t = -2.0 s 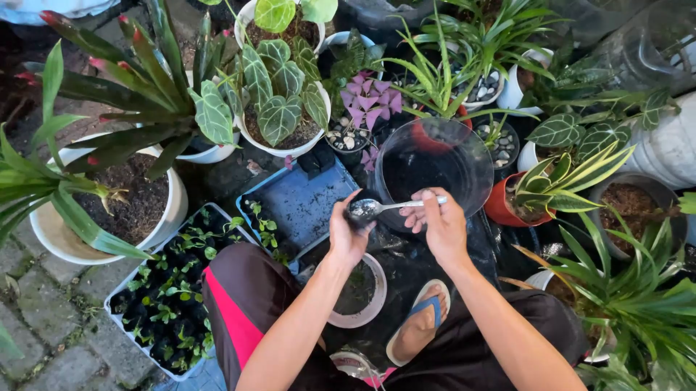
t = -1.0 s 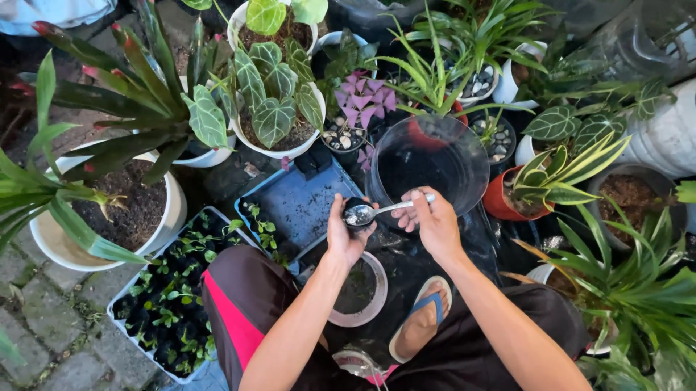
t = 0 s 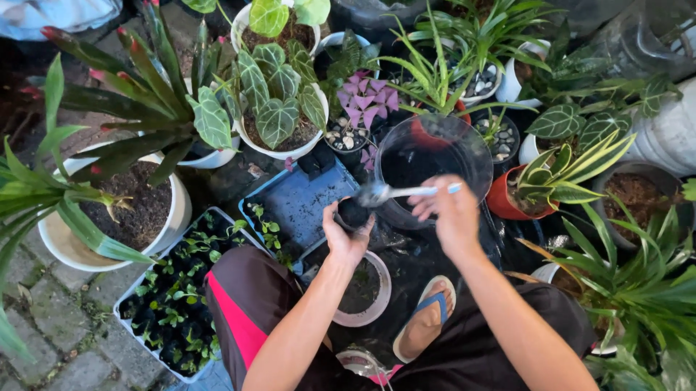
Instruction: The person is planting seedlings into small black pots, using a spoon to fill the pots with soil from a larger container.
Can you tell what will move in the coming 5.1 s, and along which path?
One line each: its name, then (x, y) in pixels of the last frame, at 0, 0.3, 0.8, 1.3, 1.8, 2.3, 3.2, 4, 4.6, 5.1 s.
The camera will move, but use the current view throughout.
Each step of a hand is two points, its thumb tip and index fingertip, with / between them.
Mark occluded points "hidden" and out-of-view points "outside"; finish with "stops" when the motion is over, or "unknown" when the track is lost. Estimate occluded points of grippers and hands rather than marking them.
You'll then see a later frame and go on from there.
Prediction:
metal spoon: (400, 192) (438, 165) (400, 160) (394, 171) (428, 167) (412, 192) (405, 202) (397, 209) (403, 202) (403, 202)
small black polybag pot: (352, 214) (358, 222) (361, 221) (363, 218) (369, 210) stops
left hand: (334, 200)/(347, 196) (341, 203)/(355, 200) (348, 201)/(363, 199) (348, 199)/(364, 198) (350, 188)/(366, 189) (350, 181)/(363, 186) (347, 181)/(364, 183) (350, 189)/(364, 196) (353, 191)/(359, 191) (350, 193)/(362, 182)
right hand: (444, 180)/(428, 185) (453, 160)/(451, 160) (402, 158)/(403, 161) (398, 168)/(394, 175) (461, 145)/(445, 152) (458, 186)/(435, 186) (437, 209)/(425, 206) (433, 200)/(415, 201) (439, 192)/(423, 197) (443, 189)/(425, 194)

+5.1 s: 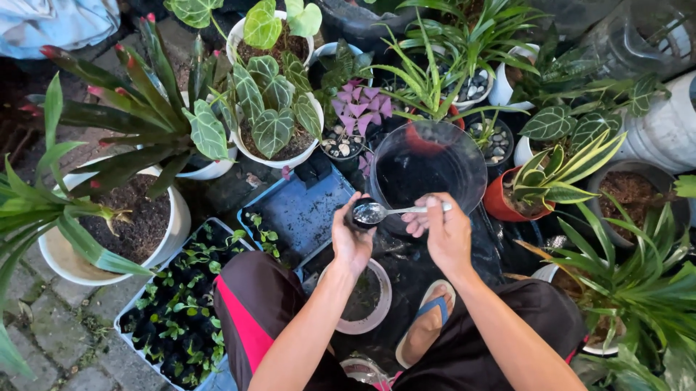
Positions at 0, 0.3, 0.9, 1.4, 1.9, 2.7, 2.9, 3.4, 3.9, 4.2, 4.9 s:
metal spoon: (396, 212) (397, 209) (389, 211) (388, 210) (389, 210) (454, 176) (464, 179) (463, 193) (466, 195) (476, 182) (478, 178)
small black polybag pot: (363, 215) (363, 216) (360, 215) (360, 215) (358, 214) (320, 192) (322, 203) (321, 199) (319, 199) (317, 201) (333, 180)
clear plastic tub of soil: (428, 175) (428, 175) (428, 175) (428, 175) (428, 175) (428, 175) (428, 175) (428, 175) (428, 175) (428, 175) (443, 202)
left hand: (345, 204)/(356, 192) (344, 204)/(353, 196) (337, 200)/(356, 197) (343, 202)/(351, 194) (340, 203)/(348, 199) (332, 206)/(311, 189) (332, 214)/(314, 200) (332, 204)/(315, 190) (329, 204)/(314, 199) (328, 206)/(310, 199) (402, 246)/(373, 205)
right hand: (434, 198)/(418, 204) (437, 196)/(421, 204) (426, 198)/(411, 204) (423, 197)/(409, 202) (425, 196)/(411, 202) (516, 185)/(492, 180) (531, 188)/(505, 185) (529, 197)/(506, 197) (531, 199)/(510, 197) (549, 197)/(533, 190) (511, 178)/(495, 180)

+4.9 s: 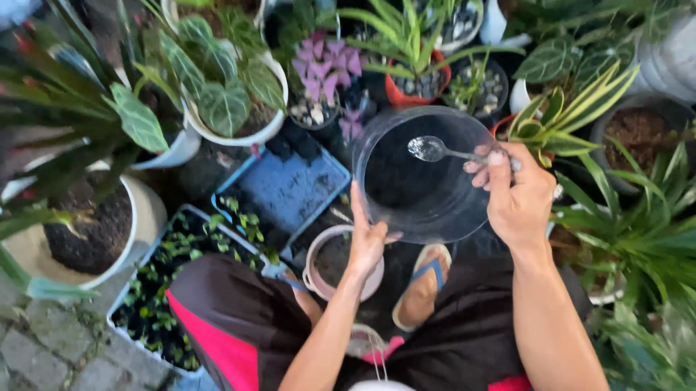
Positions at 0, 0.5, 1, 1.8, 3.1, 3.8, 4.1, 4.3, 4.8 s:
metal spoon: (457, 154) (449, 166) (434, 184) (375, 193) (372, 163) stops
clear plastic tub of soil: (425, 175) (412, 173) (393, 181) (412, 188) (397, 149) stops
left hand: (384, 224)/(350, 181) (362, 220)/(334, 187) (351, 225)/(327, 197) (369, 221)/(352, 182) (334, 241)/(327, 237) (391, 257)/(386, 254) (397, 260)/(398, 253) (398, 264)/(394, 263) (302, 265)/(295, 259)
right hand: (498, 150)/(480, 152) (476, 169)/(466, 166) (464, 182)/(458, 180) (378, 198)/(379, 195) (427, 155)/(431, 148) (428, 173)/(433, 170) (418, 174)/(425, 168) (413, 178)/(418, 170) (416, 172)/(419, 165)

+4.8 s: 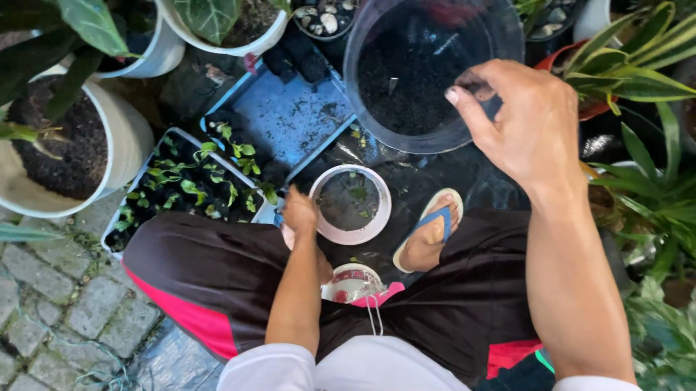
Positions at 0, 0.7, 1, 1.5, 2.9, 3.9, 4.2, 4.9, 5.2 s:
small black polybag pot: hidden (295, 192) (318, 175) (369, 150) (363, 138) (390, 136) (380, 143) (380, 128) (369, 136)
left hand: (302, 195)/(294, 188) (304, 199)/(302, 197) (327, 175)/(323, 167) (357, 152)/(353, 161) (363, 171)/(362, 162) (344, 140)/(355, 125) (342, 142)/(349, 130) (326, 123)/(335, 113) (337, 124)/(339, 111)
right hand: (459, 98)/(464, 88) (457, 95)/(463, 80) (438, 101)/(470, 110) (399, 164)/(397, 144) (390, 121)/(386, 127) (386, 130)/(387, 123) (385, 138)/(381, 126) (378, 143)/(374, 126) (372, 168)/(362, 149)

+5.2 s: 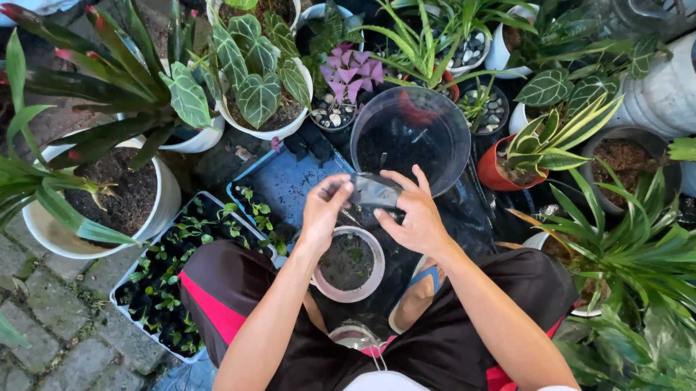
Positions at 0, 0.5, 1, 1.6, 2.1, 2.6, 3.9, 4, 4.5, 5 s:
metal spoon: (383, 159) (383, 159) (383, 159) (383, 159) (383, 159) (383, 159) (382, 162) (384, 169) (410, 155) (434, 137)
small black polybag pot: (375, 192) (383, 192) (383, 187) (378, 190) (370, 202) (357, 205) (350, 180) (348, 183) (354, 174) (359, 168)
left hand: (351, 186)/(352, 178) (361, 193)/(366, 187) (352, 190)/(355, 184) (351, 189)/(353, 182) (347, 186)/(363, 172) (343, 185)/(366, 181) (325, 164)/(353, 161) (326, 165)/(353, 163) (326, 169)/(349, 170) (331, 159)/(351, 150)
right hand: (378, 212)/(372, 198) (385, 188)/(382, 196) (382, 190)/(381, 192) (376, 196)/(370, 195) (361, 237)/(374, 217) (363, 233)/(361, 212) (382, 154)/(385, 163) (381, 159)/(384, 169) (419, 136)/(414, 148) (479, 104)/(457, 119)

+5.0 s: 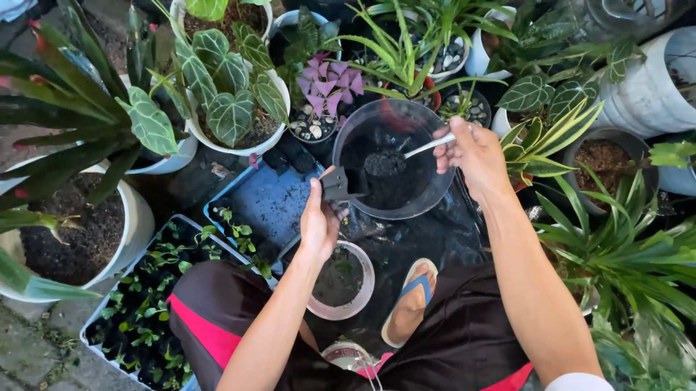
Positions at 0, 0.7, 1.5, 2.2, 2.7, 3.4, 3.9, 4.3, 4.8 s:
metal spoon: (416, 151) (353, 184) (372, 160) (378, 169) (410, 151) (356, 175) (358, 184) (348, 193) (387, 156)
small black polybag pot: (341, 186) (342, 187) (324, 187) (331, 188) (333, 189) (337, 187) (337, 191) (335, 193) (328, 192)
left hand: (312, 179)/(332, 167) (312, 186)/(342, 188) (297, 183)/(322, 195) (303, 182)/(331, 195) (305, 181)/(334, 184) (307, 180)/(337, 192) (312, 181)/(331, 187) (309, 183)/(335, 179) (298, 183)/(328, 183)
right hand: (460, 117)/(438, 132) (371, 192)/(366, 189) (377, 152)/(379, 154) (388, 151)/(382, 162) (455, 121)/(434, 134) (381, 185)/(374, 180) (384, 193)/(376, 191) (365, 211)/(365, 205) (420, 148)/(410, 151)

